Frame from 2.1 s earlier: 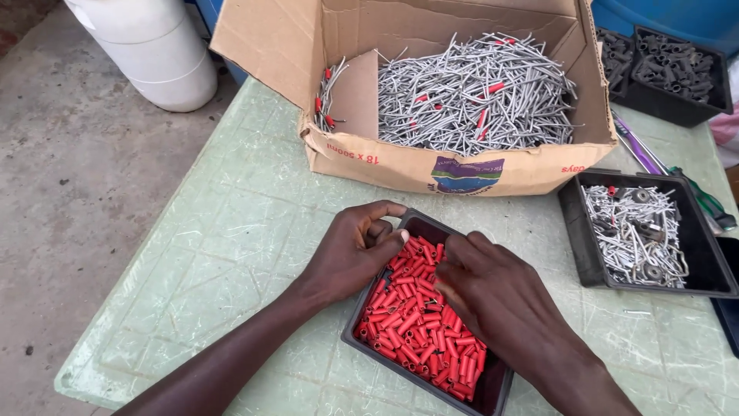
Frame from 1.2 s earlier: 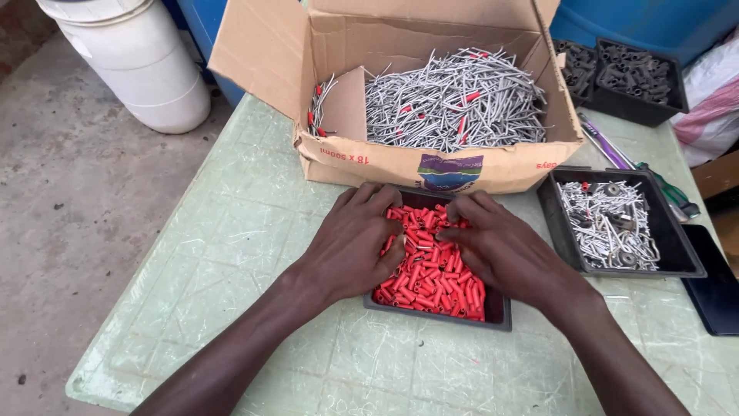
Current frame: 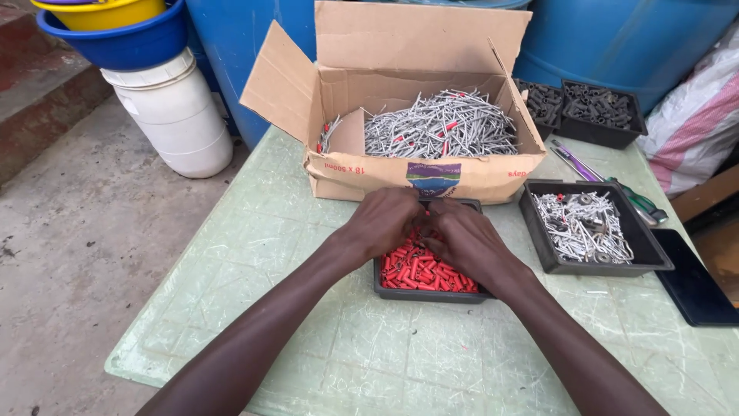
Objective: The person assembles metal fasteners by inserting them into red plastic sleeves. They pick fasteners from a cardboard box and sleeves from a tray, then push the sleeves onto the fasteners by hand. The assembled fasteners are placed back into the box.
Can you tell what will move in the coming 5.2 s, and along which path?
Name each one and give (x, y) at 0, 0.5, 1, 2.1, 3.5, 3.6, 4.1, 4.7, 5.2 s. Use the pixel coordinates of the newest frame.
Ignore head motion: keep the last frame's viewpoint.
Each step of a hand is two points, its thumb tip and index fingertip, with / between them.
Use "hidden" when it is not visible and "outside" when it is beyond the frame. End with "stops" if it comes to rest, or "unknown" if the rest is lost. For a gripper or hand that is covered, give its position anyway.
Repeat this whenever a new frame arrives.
short silver nail: hidden hidden hidden hidden hidden hidden (439, 178) (465, 93) hidden
left hand: (407, 223)/(409, 221) (412, 233)/(416, 227) (410, 235)/(411, 237) (411, 243)/(412, 241) (424, 240)/(424, 240) (424, 245)/(424, 244) (442, 185)/(440, 183) (415, 167)/(418, 151) (403, 186)/(413, 162)
right hand: (430, 246)/(430, 242) (445, 236)/(443, 232) (442, 249)/(423, 247) (457, 253)/(444, 256) (455, 244)/(443, 245) (456, 237)/(441, 237) (430, 189)/(426, 163) (464, 117)/(454, 114) (488, 168)/(479, 146)

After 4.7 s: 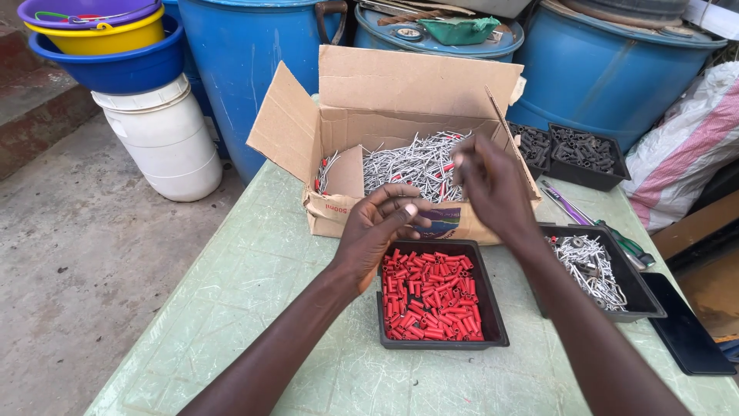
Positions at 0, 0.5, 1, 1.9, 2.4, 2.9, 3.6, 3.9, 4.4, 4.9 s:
short silver nail: hidden hidden hidden hidden (423, 273) (423, 273) (423, 273) (414, 275) (435, 251) (454, 229)
left hand: (414, 208)/(416, 192) (401, 225)/(411, 203) (364, 214)/(397, 188) (365, 223)/(411, 187) (409, 257)/(433, 249) (392, 250)/(407, 253) (386, 251)/(411, 248) (385, 253)/(411, 252) (385, 254)/(413, 256) (405, 332)/(412, 324)
right hand: (461, 160)/(451, 157) (483, 209)/(474, 187) (480, 237)/(477, 206) (435, 294)/(421, 262) (448, 275)/(438, 273) (423, 272)/(427, 269) (411, 308)/(427, 312) (418, 308)/(428, 309) (402, 306)/(424, 312) (447, 253)/(448, 247)

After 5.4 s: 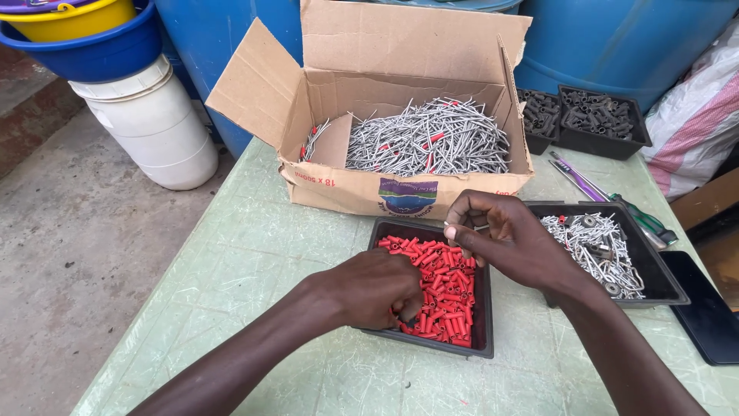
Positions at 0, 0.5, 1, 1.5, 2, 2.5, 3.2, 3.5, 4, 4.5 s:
black tray of red sleeves: (425, 287) (428, 286) (426, 285) (422, 286) (422, 286) (419, 286) (427, 270) stops
short silver nail: (447, 225) (436, 235) (441, 226) (424, 206) (414, 171) hidden hidden hidden hidden hidden
left hand: (390, 324)/(397, 319) (389, 318)/(393, 311) (396, 316)/(395, 314) (430, 232)/(432, 227) (406, 210)/(418, 196) (385, 248)/(392, 225) (368, 254)/(393, 239) (370, 254)/(391, 244) (372, 244)/(389, 238) (370, 246)/(388, 237)
right hand: (450, 232)/(448, 234) (441, 243)/(436, 244) (444, 235)/(440, 235) (430, 225)/(426, 209) (437, 183)/(433, 175) (421, 285)/(405, 259) (457, 275)/(440, 261) (453, 293)/(452, 308) (453, 260)/(406, 248) (424, 284)/(397, 252)

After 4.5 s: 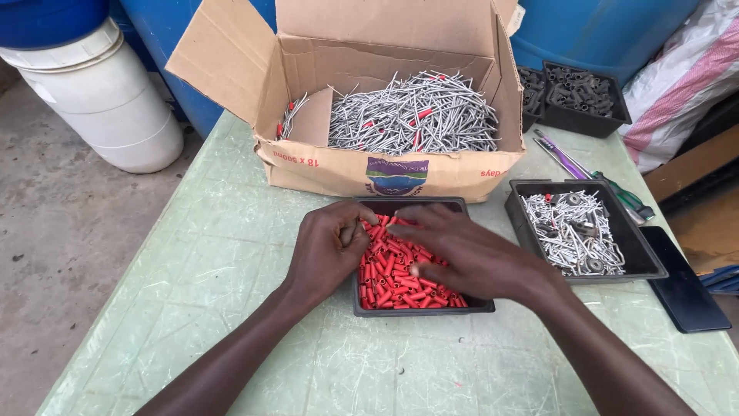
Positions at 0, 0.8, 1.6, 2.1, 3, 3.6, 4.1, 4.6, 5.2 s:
thin silver nail: hidden hidden (364, 279) (364, 279) (367, 270) (368, 265) (431, 143) hidden hidden
bent silver nail: hidden hidden hidden hidden hidden hidden (364, 289) (366, 280) (378, 258)
right hand: (416, 270)/(387, 238) (423, 262)/(404, 248) (400, 280)/(394, 284) (382, 273)/(380, 282) (373, 276)/(381, 269) (373, 263)/(385, 269) (428, 156)/(417, 146) (378, 283)/(377, 281) (387, 268)/(390, 271)

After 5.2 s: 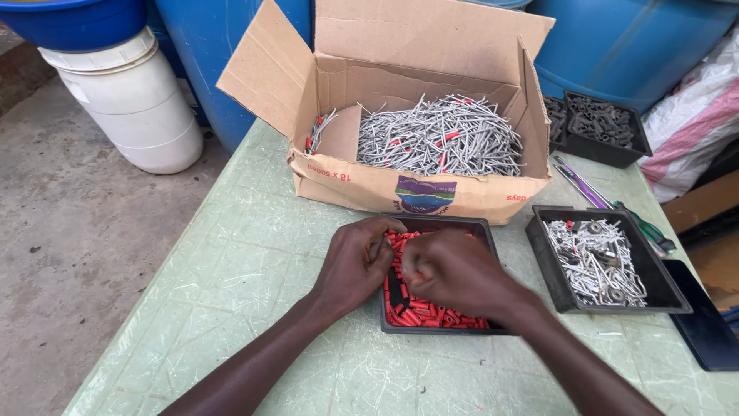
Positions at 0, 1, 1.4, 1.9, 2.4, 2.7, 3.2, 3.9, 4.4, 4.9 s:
left hand: (386, 245)/(406, 228) (418, 256)/(429, 246) (414, 252)/(431, 236) (404, 251)/(429, 225) (406, 251)/(430, 218) (405, 250)/(428, 223) (405, 254)/(428, 227) (423, 273)/(422, 280) (419, 197)/(424, 170) (436, 113)/(447, 103)
right hand: (415, 281)/(418, 284) (446, 272)/(422, 274) (431, 280)/(415, 290) (439, 287)/(408, 312) (430, 302)/(399, 312) (474, 290)/(469, 333) (474, 261)/(442, 276) (490, 356)/(445, 318) (502, 209)/(487, 170) (464, 132)/(460, 128)

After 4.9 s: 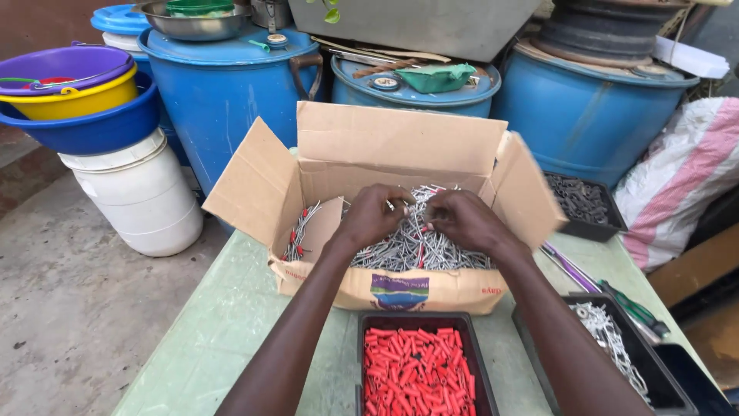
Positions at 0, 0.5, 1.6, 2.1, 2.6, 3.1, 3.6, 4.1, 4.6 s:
long metal fastener: hidden (434, 216) (420, 204) (422, 205) (398, 189) (401, 193) (386, 210) (407, 200) hidden
red plastic sleeve: (428, 226) (432, 221) (416, 208) (416, 209) (400, 195) (402, 201) (378, 187) (397, 185) (415, 201)
left hand: (404, 214)/(415, 204) (426, 230)/(437, 225) (415, 216)/(425, 211) (415, 217)/(425, 211) (399, 190)/(401, 187) (403, 194)/(406, 195) (376, 186)/(380, 188) (393, 182)/(397, 180) (410, 195)/(415, 198)
right hand: (433, 230)/(429, 226) (433, 211)/(427, 202) (424, 196)/(419, 202) (423, 202)/(424, 206) (417, 198)/(409, 197) (404, 214)/(401, 226) (394, 236)/(404, 246) (405, 205)/(400, 207) (407, 209)/(406, 186)

